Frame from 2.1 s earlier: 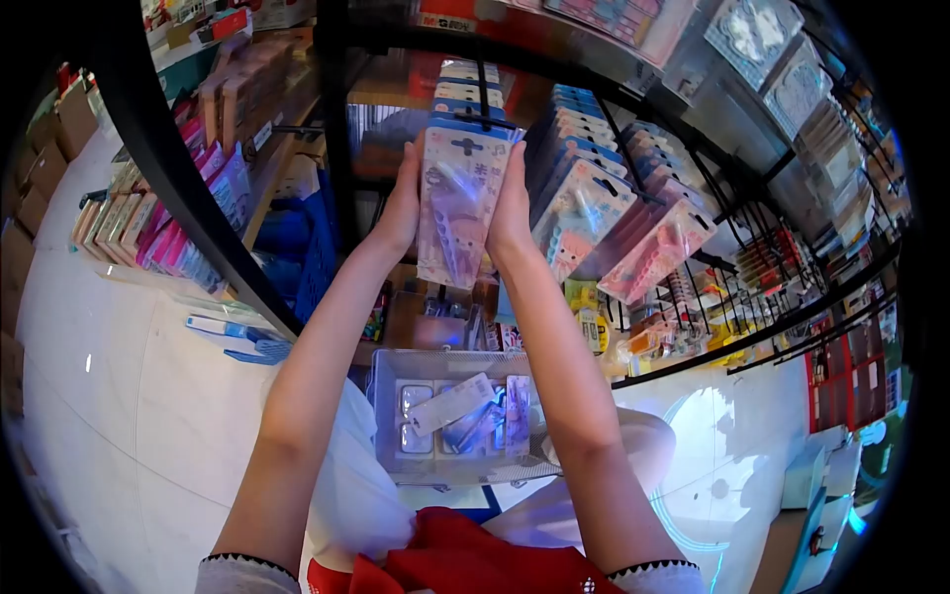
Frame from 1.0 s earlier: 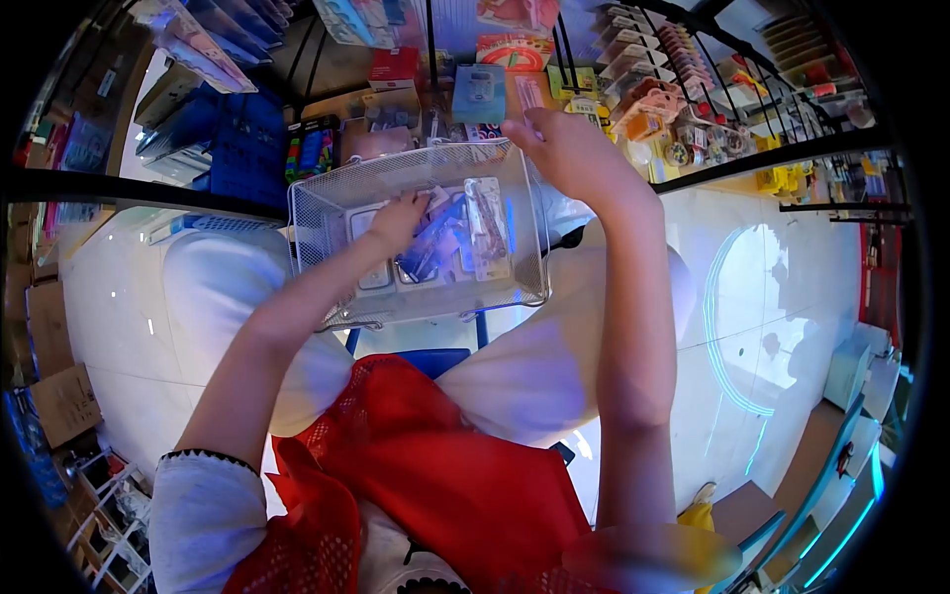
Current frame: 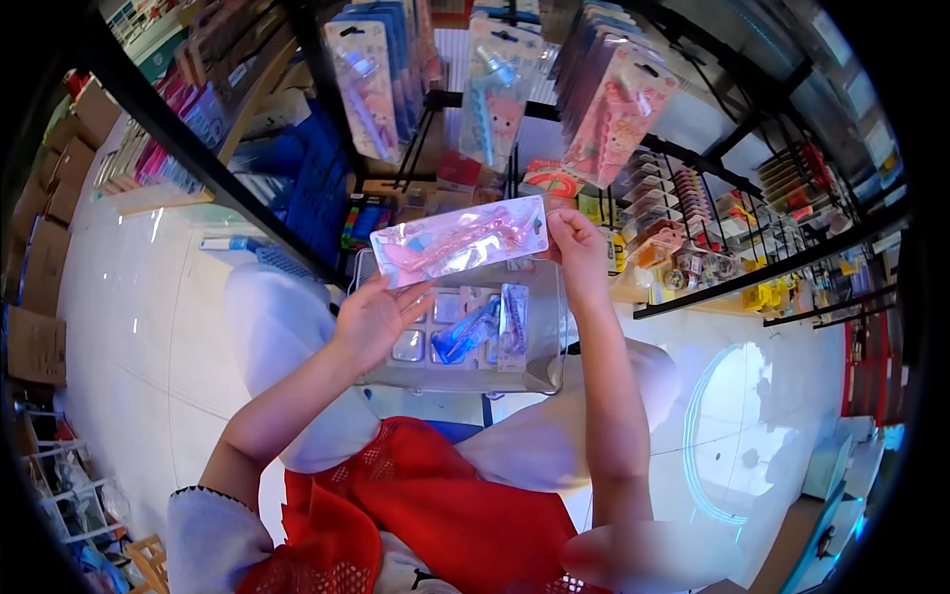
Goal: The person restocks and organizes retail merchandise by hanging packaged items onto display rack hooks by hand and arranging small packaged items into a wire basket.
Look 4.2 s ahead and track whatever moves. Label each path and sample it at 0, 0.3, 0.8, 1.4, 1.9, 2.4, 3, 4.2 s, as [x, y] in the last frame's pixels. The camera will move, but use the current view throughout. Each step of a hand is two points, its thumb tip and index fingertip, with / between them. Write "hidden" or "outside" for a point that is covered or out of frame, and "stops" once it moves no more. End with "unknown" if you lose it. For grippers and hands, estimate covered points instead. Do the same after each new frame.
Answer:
pink pen blister pack: [459, 241] [482, 245] [508, 242] [492, 236] [480, 234] [482, 220] [446, 304] [451, 294]
left hand: [389, 276]/[410, 259] [419, 270]/[435, 258] [439, 265]/[460, 253] [432, 249]/[454, 240] [441, 259]/[433, 239] [406, 231]/[415, 226] [460, 271]/[473, 249] [470, 287]/[473, 283]
right hand: [553, 216]/[543, 216] [566, 216]/[556, 209] [596, 212]/[583, 198] [570, 220]/[570, 198] [555, 222]/[546, 211] [555, 229]/[546, 224] [492, 294]/[498, 276] [505, 239]/[492, 248]

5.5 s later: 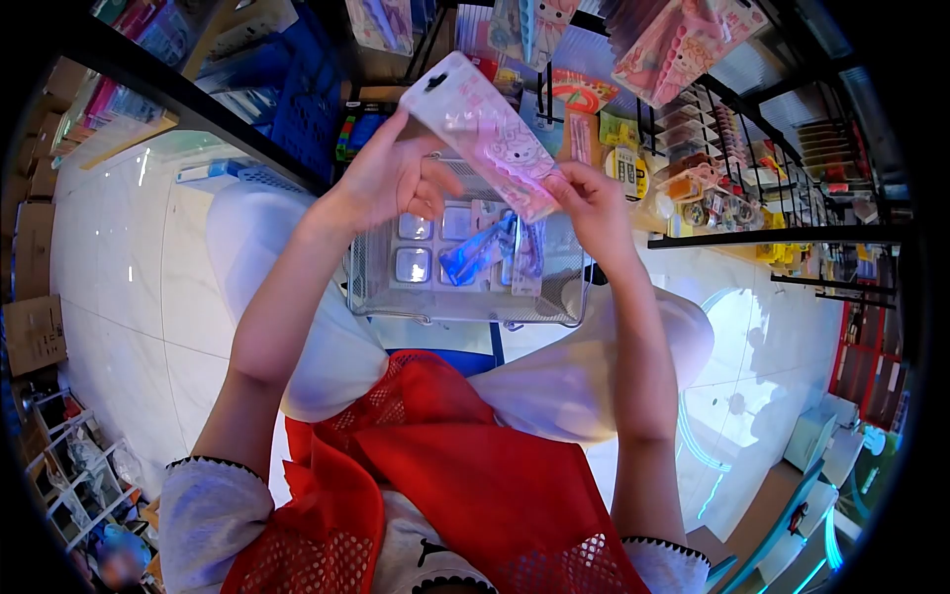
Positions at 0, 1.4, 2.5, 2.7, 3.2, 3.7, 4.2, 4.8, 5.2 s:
pink pen blister pack: [482, 137] [474, 163] [486, 163] [488, 161] [499, 160] [713, 75] [694, 37] [714, 37] [715, 37]
left hand: [402, 105]/[469, 149] [445, 133]/[452, 158] [481, 186]/[481, 175] [479, 187]/[478, 179] [479, 198]/[481, 186] [662, 110]/[660, 46] [647, 58]/[641, 21] [697, 58]/[661, 1] [701, 78]/[658, 6]
right hand: [547, 183]/[549, 182] [509, 197]/[509, 209] [503, 188]/[501, 210] [503, 190]/[497, 208] [537, 166]/[523, 167] [763, 51]/[751, 47] [736, 26]/[727, 30] [738, 75]/[716, 38] [723, 73]/[710, 38]

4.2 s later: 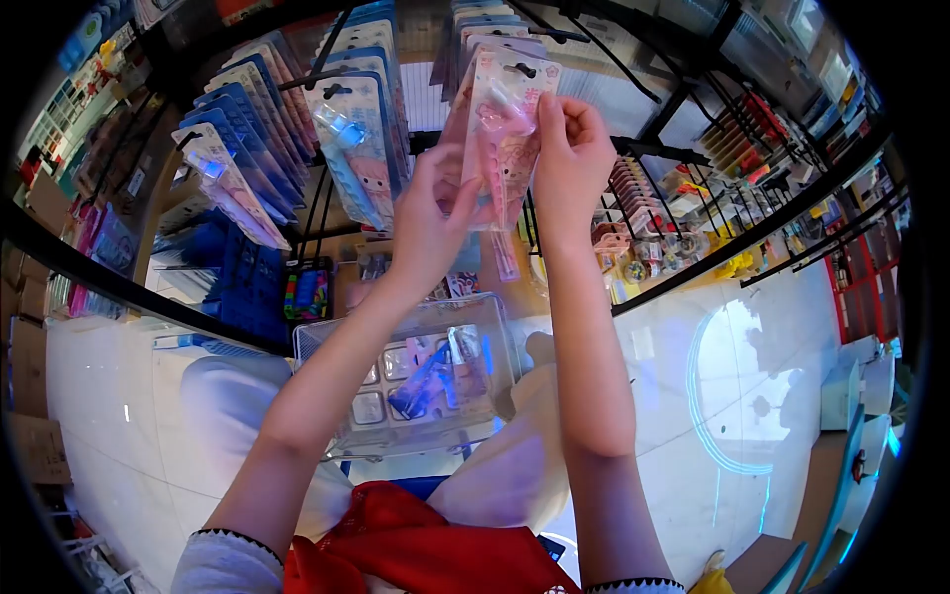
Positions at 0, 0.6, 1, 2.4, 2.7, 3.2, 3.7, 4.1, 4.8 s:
pink pen blister pack: [505, 141] [514, 134] [516, 133] [513, 124] [513, 124] [513, 124] [513, 124] [513, 124] [522, 123]
left hand: [475, 182]/[459, 147] [495, 175]/[466, 117] [505, 193]/[461, 127] [419, 12]/[444, 8] [421, 5]/[452, 9] [443, 15]/[459, 11] [426, 37]/[450, 26] [468, 94]/[454, 54] [482, 108]/[464, 67]
right hand: [545, 99]/[542, 107] [550, 162]/[537, 122] [539, 166]/[533, 124] [579, 24]/[533, 18] [576, 32]/[523, 33] [590, 38]/[535, 41] [599, 56]/[545, 60] [607, 67]/[563, 67] [603, 88]/[563, 73]

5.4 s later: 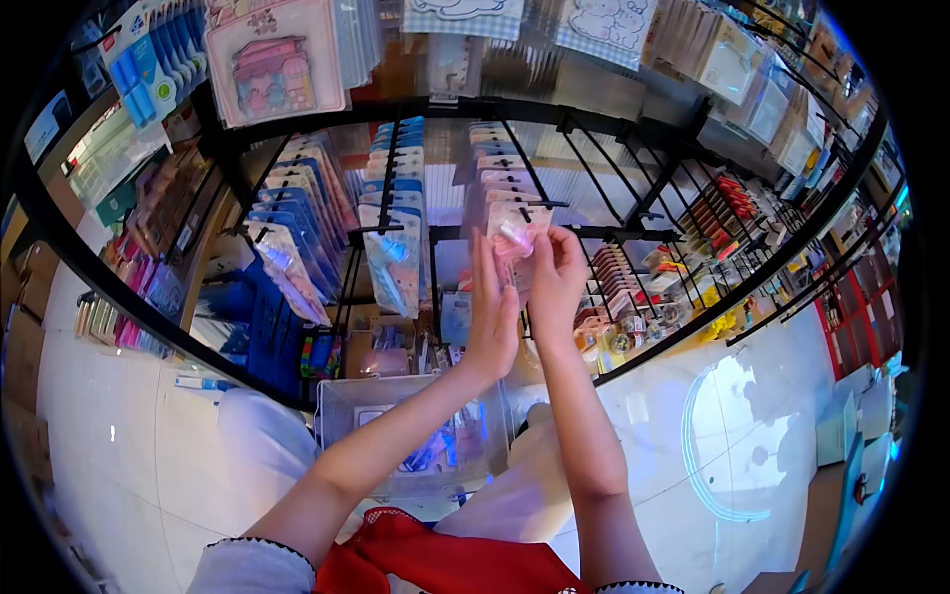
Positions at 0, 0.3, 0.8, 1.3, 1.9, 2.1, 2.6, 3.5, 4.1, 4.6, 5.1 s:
blue pack with purple pen: [435, 447] [435, 447] [435, 447] [435, 447] [435, 447] [435, 447] [435, 447] [409, 434] [305, 323] [267, 290] [265, 276]
bunch of white and blue pen packs: [392, 260] [392, 260] [398, 249] [339, 259] stops
left hand: [514, 289]/[482, 238] [454, 368]/[426, 309] [359, 281]/[358, 226] [299, 317]/[226, 287] [309, 256]/[271, 214] [303, 263]/[258, 220] [289, 341]/[263, 311] [421, 434]/[422, 417] [302, 335]/[279, 285] [262, 291]/[241, 247] [263, 283]/[222, 250]
right hand: [540, 239]/[537, 233] [529, 303]/[535, 280] [395, 283]/[429, 233] [328, 358]/[321, 294] [277, 292]/[289, 240] [276, 306]/[286, 252] [347, 359]/[342, 325] [455, 361]/[456, 361] [311, 290]/[310, 267] [274, 249]/[273, 228] [280, 242]/[295, 202]

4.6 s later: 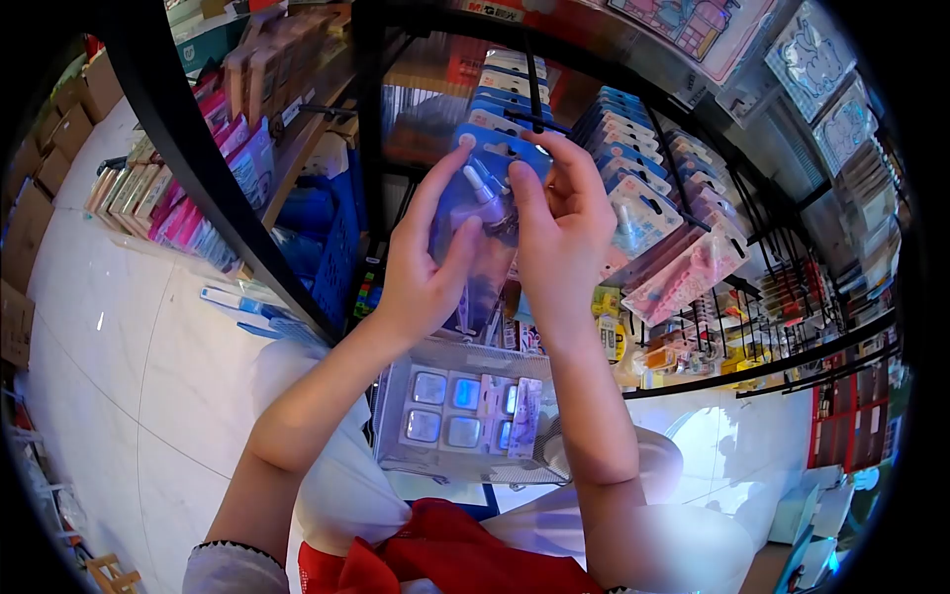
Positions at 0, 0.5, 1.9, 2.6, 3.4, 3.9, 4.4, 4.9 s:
blue pack with purple pen: [482, 223] [478, 201] [489, 202] [475, 205] stops
bunch of white and blue pen packs: [635, 220] [635, 220] [635, 220] [635, 220] [635, 220] [652, 261] [646, 290] [551, 395]
left hand: [474, 221]/[462, 148] [462, 209]/[420, 140] [484, 242]/[449, 173] [549, 344]/[580, 310] [617, 132]/[636, 134] [631, 231]/[601, 174] [637, 285]/[592, 195] [551, 413]/[548, 352]
right hand: [517, 172]/[530, 145] [521, 166]/[568, 129] [519, 216]/[530, 172] [603, 242]/[658, 218] [691, 160]/[648, 133] [641, 228]/[663, 187] [640, 228]/[640, 200] [589, 339]/[592, 306]

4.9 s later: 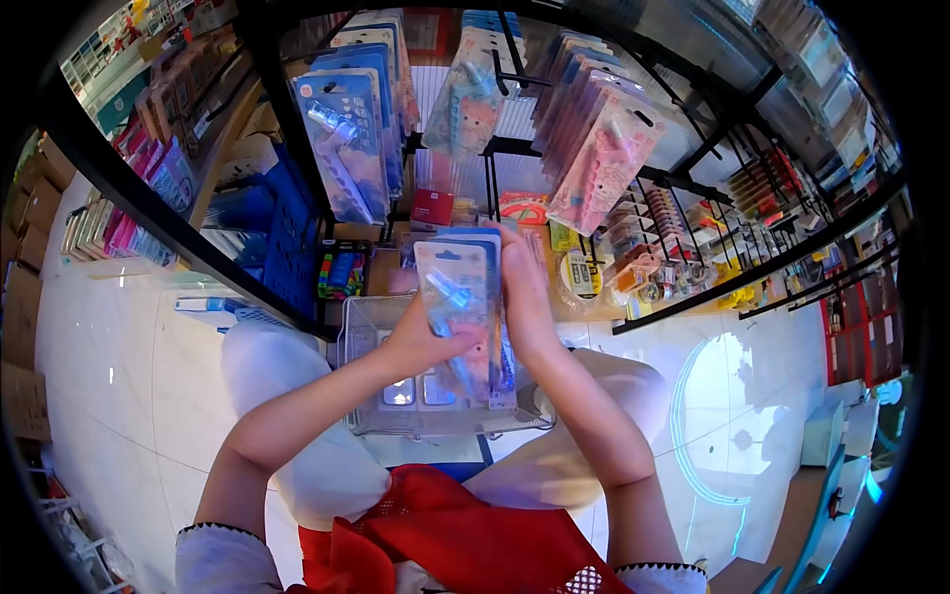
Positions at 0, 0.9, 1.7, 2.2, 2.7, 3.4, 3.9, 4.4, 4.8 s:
bunch of white and blue pen packs: [459, 318] [410, 329] [387, 376] [435, 379] stops
bunch of pale blue pen packs: [468, 97] [457, 105] [480, 302] [402, 357] [419, 359] [398, 383] stops
bunch of bright blue pen packs: [487, 25] [487, 25] [487, 25] [487, 25] [487, 25] [490, 119] [462, 303] [413, 367] [402, 363]
left hand: [477, 342]/[466, 279] [386, 354]/[437, 326] [363, 413]/[407, 364] [406, 357]/[397, 337] [432, 362]/[419, 319] [440, 297]/[443, 264] [449, 338]/[421, 255] [426, 355]/[423, 332] [410, 339]/[387, 310]
right hand: [486, 251]/[493, 219] [477, 73]/[478, 61] [510, 197]/[498, 181] [420, 334]/[431, 333] [441, 266]/[429, 259] [475, 96]/[489, 81] [439, 283]/[458, 246] [481, 355]/[509, 349] [491, 359]/[485, 354]

